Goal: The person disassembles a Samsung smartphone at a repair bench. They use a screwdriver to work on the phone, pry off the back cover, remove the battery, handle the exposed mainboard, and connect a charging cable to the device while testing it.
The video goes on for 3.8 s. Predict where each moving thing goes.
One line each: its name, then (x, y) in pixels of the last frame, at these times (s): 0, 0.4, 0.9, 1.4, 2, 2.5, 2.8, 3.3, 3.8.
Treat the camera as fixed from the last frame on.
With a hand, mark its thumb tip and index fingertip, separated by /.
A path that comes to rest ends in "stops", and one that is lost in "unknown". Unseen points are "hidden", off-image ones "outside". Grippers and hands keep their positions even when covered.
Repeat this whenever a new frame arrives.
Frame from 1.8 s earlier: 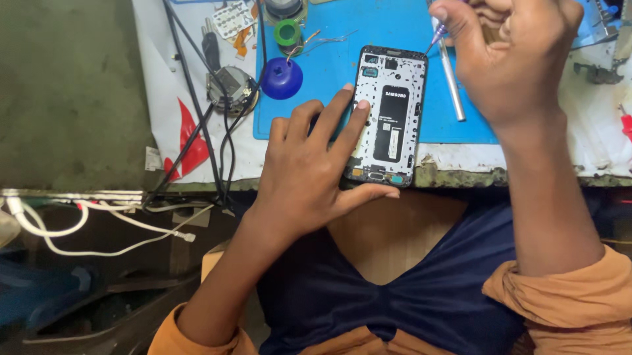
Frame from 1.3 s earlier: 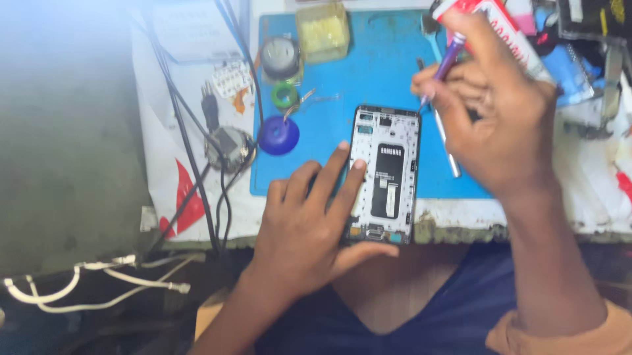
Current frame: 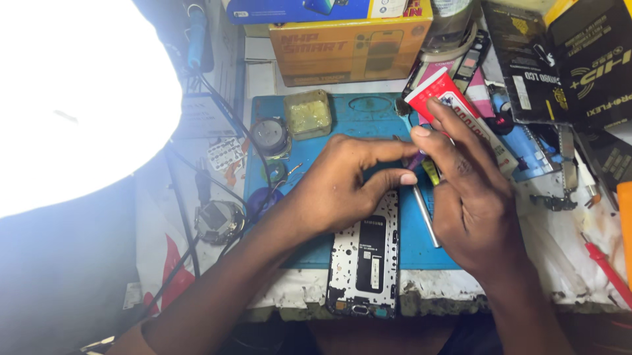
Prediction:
purple precision screwdriver: (417, 158) (422, 158) (422, 160) (421, 157) (443, 156) (440, 157) (452, 159) (462, 154) (366, 152)
left hand: (419, 181)/(426, 151) (427, 186)/(418, 149) (425, 194)/(418, 149) (423, 194)/(416, 144) (388, 130)/(360, 133) (392, 137)/(366, 140) (401, 188)/(411, 143) (315, 198)/(329, 184) (297, 266)/(301, 246)
right hand: (451, 176)/(420, 132) (455, 169)/(428, 129) (459, 169)/(432, 127) (455, 169)/(423, 128) (430, 164)/(474, 112) (424, 166)/(463, 115) (439, 168)/(492, 118) (442, 163)/(508, 112) (360, 163)/(374, 114)

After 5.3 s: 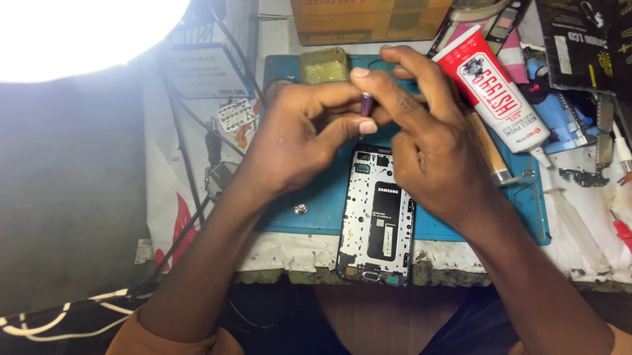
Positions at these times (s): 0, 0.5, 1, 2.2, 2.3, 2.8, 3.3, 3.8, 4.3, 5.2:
purple precision screwdriver: (366, 106) (371, 108) (368, 113) (374, 112) (378, 110) (367, 120) (353, 129) (375, 110) (367, 118) (380, 106)
left hand: (368, 130)/(366, 110) (375, 139)/(379, 87) (384, 143)/(377, 64) (386, 140)/(331, 122) (379, 133)/(326, 124) (378, 137)/(371, 105) (402, 174)/(355, 121) (329, 82)/(341, 92) (335, 71)/(351, 86) (345, 143)/(350, 131)
right hand: (412, 132)/(363, 76) (415, 131)/(371, 73) (413, 131)/(367, 74) (412, 129)/(373, 80) (401, 134)/(385, 74) (378, 149)/(376, 78) (360, 158)/(350, 95) (364, 139)/(393, 74) (358, 144)/(379, 81) (367, 137)/(403, 68)

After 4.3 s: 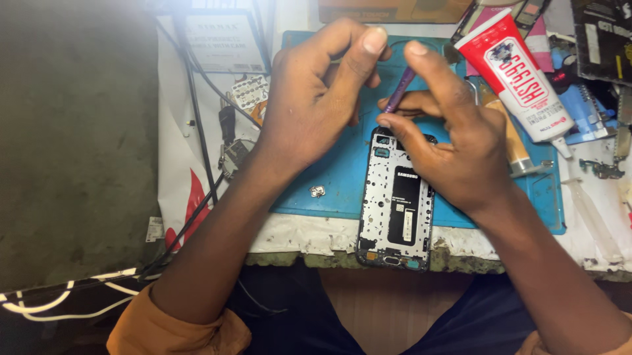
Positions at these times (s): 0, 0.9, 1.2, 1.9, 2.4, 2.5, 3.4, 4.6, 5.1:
Samsung smartphone with exposed frame: (398, 198) (398, 198) (398, 198) (398, 198) (398, 198) (398, 198) (398, 198) (402, 195) (433, 153)
purple precision screwdriver: (399, 92) (415, 79) (440, 65) (471, 63) (474, 63) (468, 66) (496, 70) (447, 109) (440, 127)
left hand: (377, 36)/(385, 57) (368, 120)/(373, 108) (370, 140)/(375, 132) (358, 134)/(371, 112) (323, 170)/(311, 149) (309, 193)/(296, 175) (287, 214)/(314, 185) (436, 246)/(367, 147) (448, 220)/(392, 134)
right hand: (383, 121)/(420, 50) (394, 113)/(447, 38) (407, 99)/(480, 17) (429, 96)/(516, 26) (435, 93)/(529, 20) (432, 92)/(526, 23) (465, 87)/(557, 40) (452, 117)/(463, 114) (490, 240)/(492, 205)

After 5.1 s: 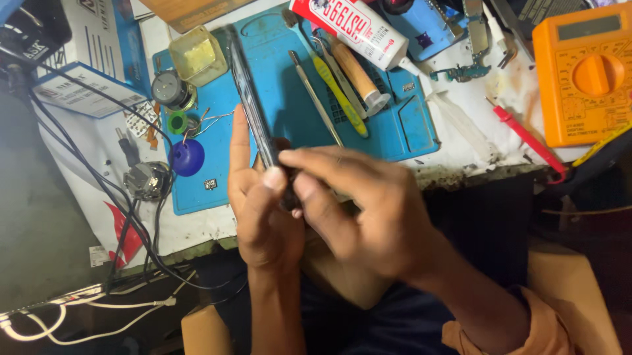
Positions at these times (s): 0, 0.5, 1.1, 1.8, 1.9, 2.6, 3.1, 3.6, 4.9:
Samsung smartphone with exposed frame: (259, 118) (238, 121) (249, 120) (354, 128) (356, 128) (347, 134) (340, 129) (371, 107) (410, 107)
purple precision screwdriver: (273, 91) (266, 112) stops
left hand: (271, 174)/(243, 112) (270, 172)/(215, 127) (280, 160)/(204, 124) (334, 198)/(311, 139) (336, 196)/(311, 138) (314, 177)/(295, 133) (307, 159)/(276, 112) (369, 224)/(355, 176) (347, 191)/(351, 161)
right hand: (307, 179)/(295, 148) (306, 201)/(295, 166) (324, 182)/(317, 148) (381, 101)/(360, 103) (382, 99)/(360, 102) (364, 106)/(357, 127) (360, 109)/(347, 113) (396, 87)/(369, 99) (433, 90)/(390, 75)

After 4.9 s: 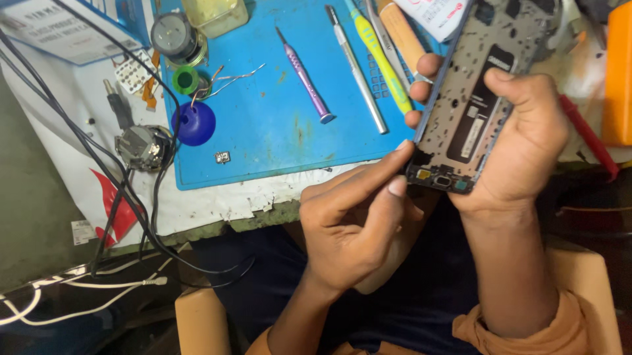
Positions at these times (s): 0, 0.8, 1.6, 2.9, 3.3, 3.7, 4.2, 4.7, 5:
Samsung smartphone with exposed frame: (479, 91) (505, 97) (494, 101) (501, 112) (457, 146) (421, 163) (405, 166) (414, 166) (393, 186)
left hand: (394, 180)/(406, 148) (459, 199)/(421, 131) (434, 171)/(424, 117) (458, 256)/(361, 138) (382, 239)/(385, 205) (386, 264)/(371, 243) (364, 271)/(374, 258) (368, 273)/(373, 265) (367, 288)/(375, 293)
right hand: (509, 73)/(455, 51) (571, 77)/(488, 80) (605, 56)/(483, 79) outside/(478, 72) (570, 135)/(438, 90) (457, 151)/(459, 39) (453, 114)/(402, 63) (452, 125)/(422, 63) (426, 154)/(415, 71)

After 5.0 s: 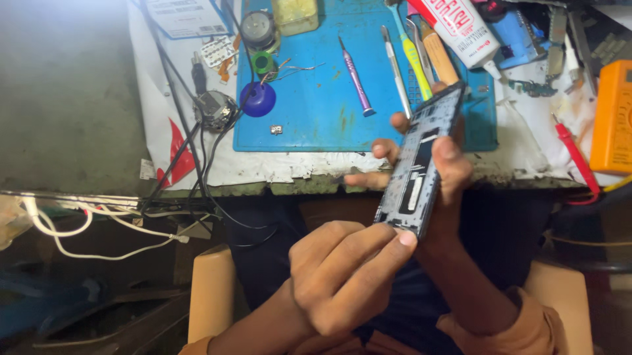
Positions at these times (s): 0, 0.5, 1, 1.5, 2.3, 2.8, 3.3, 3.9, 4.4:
Samsung smartphone with exposed frame: (421, 163) (399, 172) (430, 173) (430, 169) (399, 179) (380, 182) (384, 190) (371, 190) (396, 186)
left hand: (390, 236)/(401, 227) (385, 235)/(377, 233) (369, 253)/(373, 234) (366, 256)/(369, 244) (367, 222)/(360, 211) (389, 193)/(372, 169) (373, 268)/(340, 172) (368, 249)/(359, 178) (415, 249)/(370, 172)
right hand: (449, 142)/(446, 86) (389, 183)/(441, 95) (433, 183)/(471, 95) (426, 181)/(480, 96) (414, 206)/(454, 112) (418, 198)/(409, 116) (414, 188)/(404, 103) (401, 165)/(386, 97) (455, 141)/(404, 89)

